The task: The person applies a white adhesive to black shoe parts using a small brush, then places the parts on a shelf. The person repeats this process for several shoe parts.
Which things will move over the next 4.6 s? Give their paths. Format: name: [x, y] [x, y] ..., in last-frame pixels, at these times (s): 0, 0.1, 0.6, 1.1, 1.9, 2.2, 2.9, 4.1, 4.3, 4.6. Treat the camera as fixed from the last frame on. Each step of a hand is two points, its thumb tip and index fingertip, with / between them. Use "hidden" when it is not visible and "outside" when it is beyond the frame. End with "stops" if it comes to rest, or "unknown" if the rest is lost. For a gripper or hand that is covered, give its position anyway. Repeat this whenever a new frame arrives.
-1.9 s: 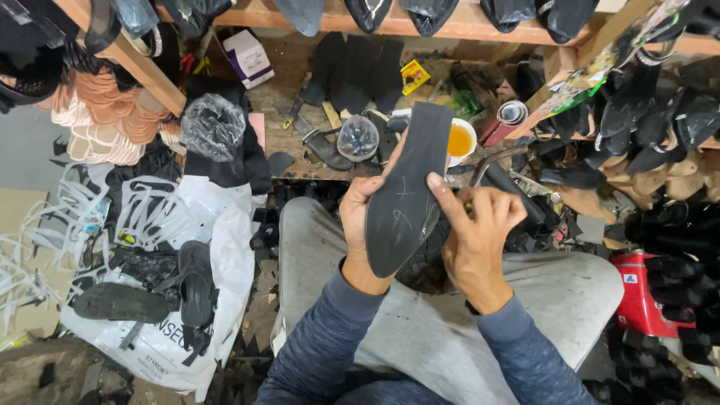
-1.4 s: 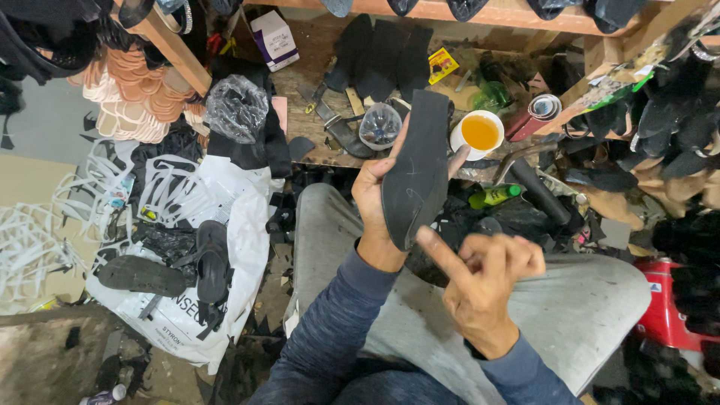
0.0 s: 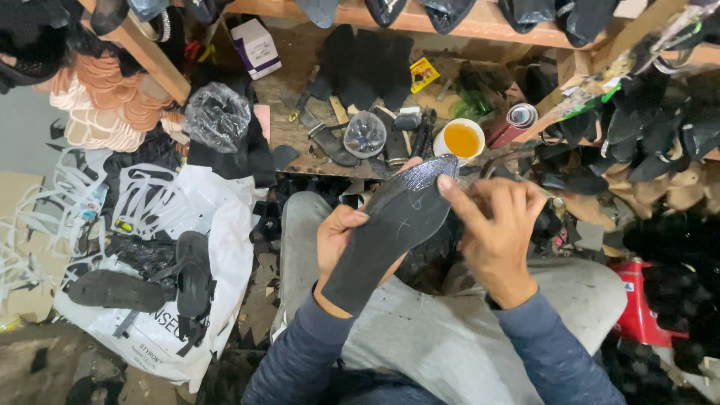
black pointed shoe sole: [391, 233] [386, 223] [359, 221] [403, 200] [410, 181] [427, 171] [434, 185] [437, 194] stops
left hand: [354, 219]/[411, 174] [355, 204]/[406, 168] [327, 207]/[355, 174] [366, 180]/[402, 170] [373, 163]/[405, 153] [388, 150]/[417, 142] [400, 166]/[435, 124] [366, 141]/[459, 129] [369, 145]/[460, 135] [361, 145]/[447, 135]
right hand: [474, 209]/[440, 181] [452, 231]/[416, 213] [476, 165]/[461, 149] [435, 239]/[419, 194] [459, 232]/[425, 203] [455, 235]/[408, 209] [473, 232]/[428, 181] [456, 234]/[410, 212] [461, 238]/[414, 210] [449, 254]/[407, 226]

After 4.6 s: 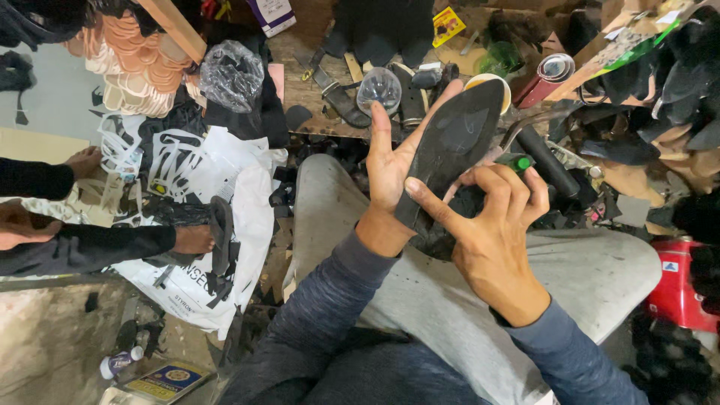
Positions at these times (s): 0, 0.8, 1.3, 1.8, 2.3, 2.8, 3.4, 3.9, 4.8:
black pointed shoe sole: [450, 152] [420, 155] [431, 178] [441, 177] [478, 182] [481, 186] [466, 199] [448, 194] [512, 189]
left hand: [369, 101]/[461, 88] [366, 126]/[415, 101] [408, 151]/[440, 128] [417, 146]/[456, 125] [453, 152]/[498, 129] [426, 131]/[508, 126] [410, 143]/[487, 143] [420, 147]/[468, 130] [522, 162]/[524, 176]
right hand: [459, 219]/[413, 187] [463, 240]/[413, 207] [505, 230]/[522, 167] [510, 197]/[497, 147] [485, 255]/[449, 226] [493, 230]/[456, 201] [515, 202]/[476, 161] [511, 209]/[474, 173] [658, 214]/[710, 215]

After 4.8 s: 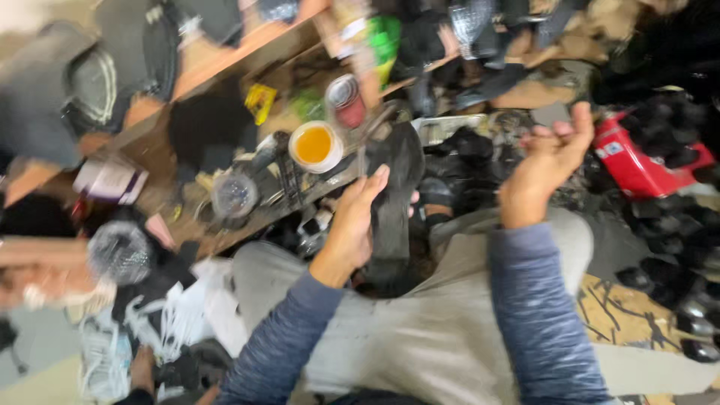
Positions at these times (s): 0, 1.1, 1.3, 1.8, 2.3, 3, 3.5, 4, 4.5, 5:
black pointed shoe sole: [394, 197] outside outside hidden hidden hidden hidden hidden hidden hidden
black pointed shoe sole: [233, 126] [233, 126] [233, 126] [233, 126] [241, 110] [240, 141] [229, 321] [248, 274] [229, 246] [239, 243]
left hand: [383, 172]/[400, 177] outside outside [295, 194]/[301, 175] [260, 109]/[255, 110] [235, 128]/[235, 114] [243, 291]/[249, 252] [248, 253]/[261, 213] [228, 228]/[230, 177] [231, 229]/[234, 178]
right hand: [544, 128]/[586, 101] [486, 132]/[524, 105] [482, 127]/[517, 101] [496, 111]/[531, 82] [438, 129]/[449, 87] [407, 139]/[408, 98] [371, 146]/[340, 124] [355, 176]/[326, 170] [339, 289]/[286, 276] [340, 282]/[284, 282]

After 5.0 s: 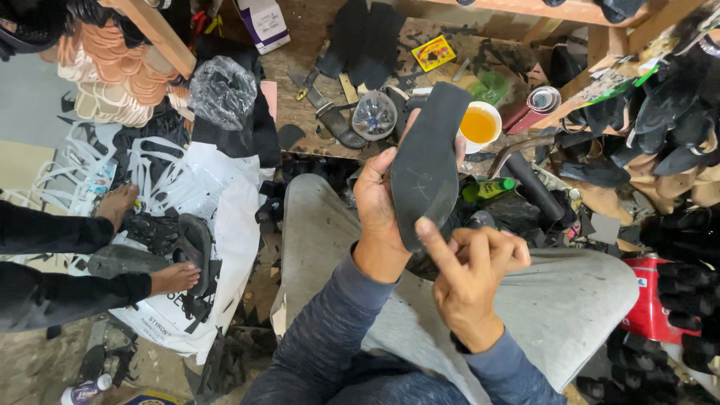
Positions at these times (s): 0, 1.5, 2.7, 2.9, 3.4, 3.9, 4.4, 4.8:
black pointed shoe sole: [428, 169] [411, 219] [422, 184] [418, 182] [433, 181] [420, 168] [401, 194] [398, 228]
left hand: [388, 148]/[418, 106] [378, 212]/[417, 180] [391, 175]/[412, 124] [388, 171]/[411, 118] [400, 168]/[426, 122] [386, 163]/[414, 124] [354, 146]/[389, 116] [368, 200]/[431, 168]
right hand: [450, 254]/[418, 225] [487, 204]/[465, 170] [453, 236]/[445, 189] [456, 238]/[444, 202] [479, 221]/[444, 187] [445, 267]/[401, 251] [425, 275]/[443, 174] [487, 208]/[488, 162]

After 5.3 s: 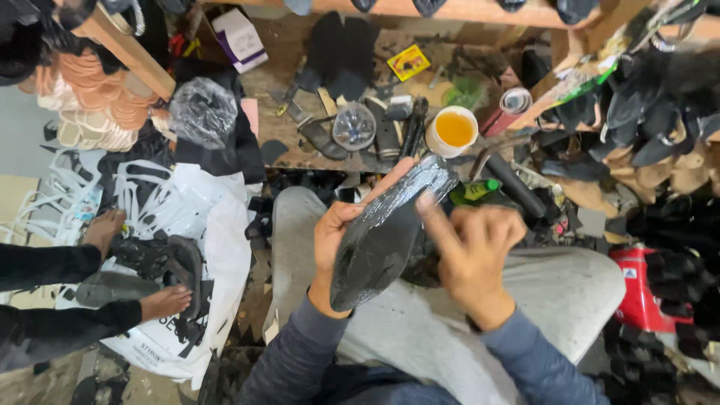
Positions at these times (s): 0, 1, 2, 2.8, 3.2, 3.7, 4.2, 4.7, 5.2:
black pointed shoe sole: [388, 234] [373, 211] [391, 195] [388, 202] [419, 229] [659, 109] [653, 106] hidden hidden
left hand: [350, 209]/[411, 166] [336, 197]/[373, 162] [354, 187]/[394, 142] [352, 189]/[390, 162] [409, 202]/[433, 196] [660, 83]/[659, 84] [696, 61]/[689, 51] [703, 156]/outside [360, 132]/[367, 112]
right hand: [452, 230]/[424, 198] [485, 171]/[465, 157] [438, 263]/[399, 218] [399, 250]/[374, 229] [619, 206]/[684, 191] [598, 217]/[646, 226] [599, 200]/[647, 206] [618, 210]/[660, 214] [572, 199]/[623, 191]

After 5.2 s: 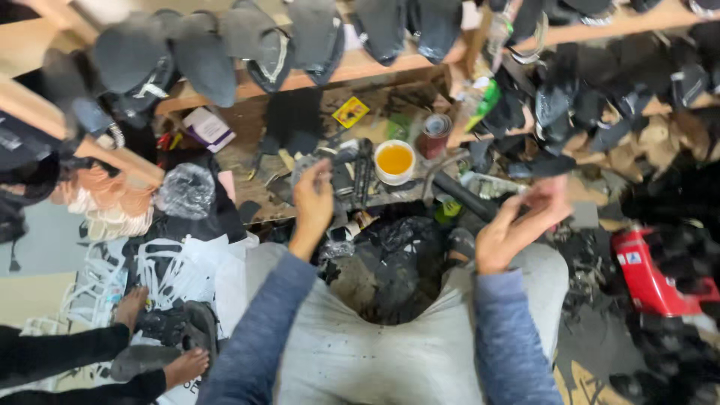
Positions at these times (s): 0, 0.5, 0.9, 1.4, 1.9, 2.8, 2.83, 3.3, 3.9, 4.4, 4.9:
black pointed shoe sole: [304, 120] [312, 124] [291, 179] [276, 256] [330, 209] [305, 229] [305, 235] [306, 267] [307, 254] [317, 238] [330, 219]
left hand: [325, 177]/[327, 159] [315, 125]/[291, 109] [281, 211]/[293, 169] [261, 249]/[293, 211] [314, 207]/[345, 153] [284, 202]/[310, 170] [289, 202]/[314, 171] [298, 241]/[355, 205] [293, 245]/[335, 195] [304, 234]/[324, 208] [320, 219]/[339, 181]
right hand: [517, 197]/[554, 181] [442, 204]/[454, 175] [437, 196]/[428, 160] [429, 173]/[414, 164] [391, 254]/[364, 214] [362, 302]/[366, 215] [371, 294]/[369, 212] [423, 229]/[391, 198] [401, 238]/[370, 220] [428, 177]/[408, 154] [410, 224]/[383, 202]

